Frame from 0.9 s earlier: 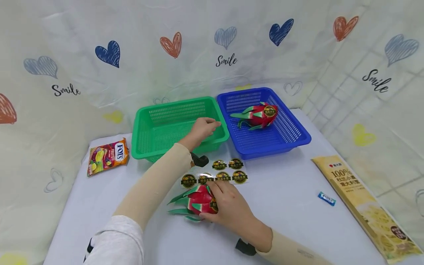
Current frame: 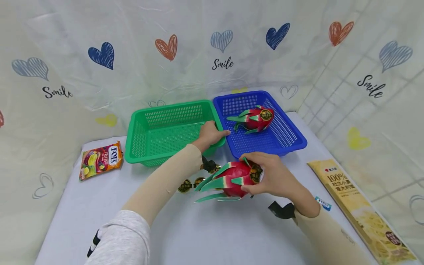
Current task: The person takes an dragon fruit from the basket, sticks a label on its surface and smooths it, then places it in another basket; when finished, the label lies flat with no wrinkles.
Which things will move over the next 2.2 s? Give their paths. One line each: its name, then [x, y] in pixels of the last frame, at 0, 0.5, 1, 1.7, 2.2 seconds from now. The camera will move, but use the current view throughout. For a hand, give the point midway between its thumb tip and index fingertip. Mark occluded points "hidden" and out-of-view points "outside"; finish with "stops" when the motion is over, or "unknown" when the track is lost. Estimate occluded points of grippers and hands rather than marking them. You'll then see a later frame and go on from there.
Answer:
red and green dragon fruit with gold label: [237, 179] [266, 139] [269, 132] [266, 138] [265, 139]
right hand: [246, 174] [278, 132] [280, 125] [276, 133] [275, 133]

